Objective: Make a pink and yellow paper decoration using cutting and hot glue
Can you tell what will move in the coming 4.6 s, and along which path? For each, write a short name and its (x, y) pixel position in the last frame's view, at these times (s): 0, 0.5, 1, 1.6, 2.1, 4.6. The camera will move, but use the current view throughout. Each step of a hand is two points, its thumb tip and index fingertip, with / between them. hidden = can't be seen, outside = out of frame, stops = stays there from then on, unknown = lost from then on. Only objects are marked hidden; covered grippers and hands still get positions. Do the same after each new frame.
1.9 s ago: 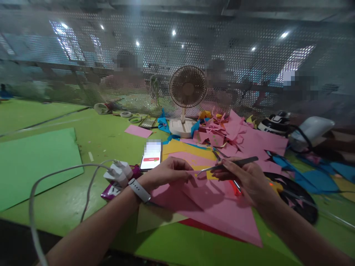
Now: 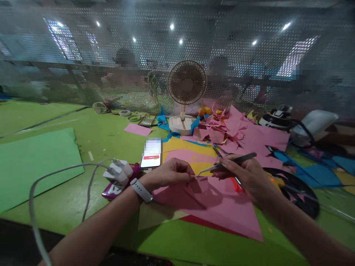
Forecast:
metal tweezers: (227, 163) (219, 171) (217, 173) (231, 156) (229, 164) (225, 201)
pink paper cutout with yellow details: (197, 182) (199, 182) (199, 183) (201, 156) (197, 162) (191, 153)
left hand: (198, 180)/(194, 182) (199, 179)/(197, 182) (201, 184)/(197, 189) (192, 163)/(192, 183) (191, 157)/(193, 159) (186, 149)/(187, 151)
right hand: (222, 161)/(216, 163) (206, 178)/(201, 167) (204, 181)/(201, 173) (219, 159)/(219, 151) (219, 159)/(214, 151) unknown

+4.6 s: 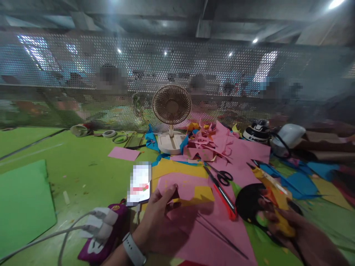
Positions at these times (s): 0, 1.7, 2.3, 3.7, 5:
left hand: (178, 185)/(179, 186) (184, 194)/(185, 192) stops

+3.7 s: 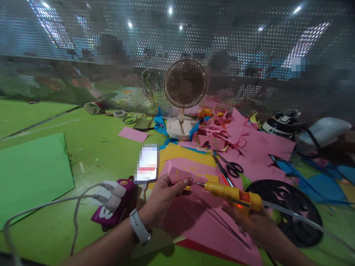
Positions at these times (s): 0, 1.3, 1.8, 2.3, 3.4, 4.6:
metal tweezers: (225, 223) (225, 223) (225, 223) (225, 223) (225, 223) (247, 198)
yellow hot glue gun: (236, 196) (235, 196) (234, 197) (229, 210) hidden (282, 206)
pink paper cutout with yellow details: (185, 177) (186, 177) (186, 177) (185, 179) (177, 170) (175, 168)
left hand: (190, 180)/(191, 178) (190, 181)/(191, 178) (191, 181)/(191, 178) (191, 181)/(193, 181) (181, 171)/(178, 168) (177, 167)/(174, 164)
right hand: (236, 216)/(223, 211) (235, 217)/(218, 212) (239, 216)/(223, 211) (231, 211)/(227, 212) unknown

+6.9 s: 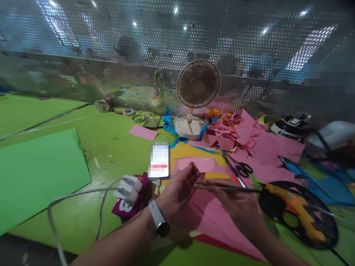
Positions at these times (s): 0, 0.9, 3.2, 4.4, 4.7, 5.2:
metal tweezers: (226, 187) (221, 180) (234, 195) (238, 189) (257, 170) (254, 172)
pink paper cutout with yellow details: (196, 165) (197, 166) (197, 164) (197, 167) (201, 170) (201, 170)
left hand: (193, 165)/(193, 165) (194, 165)/(194, 167) (193, 166)/(194, 166) (197, 168)/(194, 171) (202, 173)/(197, 172) (205, 175)/(199, 172)
right hand: (213, 188)/(210, 181) (213, 180)/(208, 179) (217, 194)/(214, 189) (225, 188)/(221, 185) (243, 169)/(239, 166) (240, 172)/(238, 168)

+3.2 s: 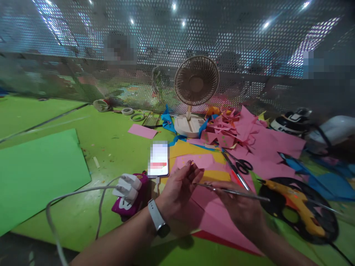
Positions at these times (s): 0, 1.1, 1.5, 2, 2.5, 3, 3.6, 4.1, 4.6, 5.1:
metal tweezers: (232, 192) (236, 185) (253, 167) stops
pink paper cutout with yellow details: (195, 162) (195, 165) (200, 167) (200, 167) (204, 172) (203, 172) (205, 173) stops
left hand: (191, 164)/(192, 164) (195, 166)/(193, 168) (201, 171)/(196, 170) (203, 172)/(198, 170) (207, 176)/(202, 171) (207, 177)/(201, 174) (213, 181)/(205, 172) (212, 183)/(206, 174) stops
right hand: (216, 191)/(213, 186) (223, 185)/(219, 182) (241, 166)/(237, 163) (238, 169)/(236, 165) (239, 169)/(237, 166) (238, 170)/(236, 166) (240, 171)/(239, 167) (242, 170)/(239, 166) (241, 171)/(238, 167) (244, 168)/(241, 165)

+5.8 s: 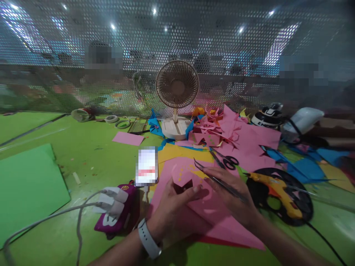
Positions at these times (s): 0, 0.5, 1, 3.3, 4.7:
metal tweezers: (220, 183) (218, 188) (221, 185) (213, 226) (213, 226)
yellow hot glue gun: (277, 188) (277, 188) (277, 188) hidden (232, 186)
pink paper cutout with yellow details: (191, 180) (190, 183) (189, 179) (180, 169) (185, 173)
left hand: (201, 188)/(200, 178) (205, 188)/(202, 175) (193, 178)/(197, 182) (185, 170)/(184, 169) (190, 174)/(190, 174)
right hand: (209, 182)/(202, 172) (208, 189)/(203, 177) (209, 183)/(205, 173) unknown

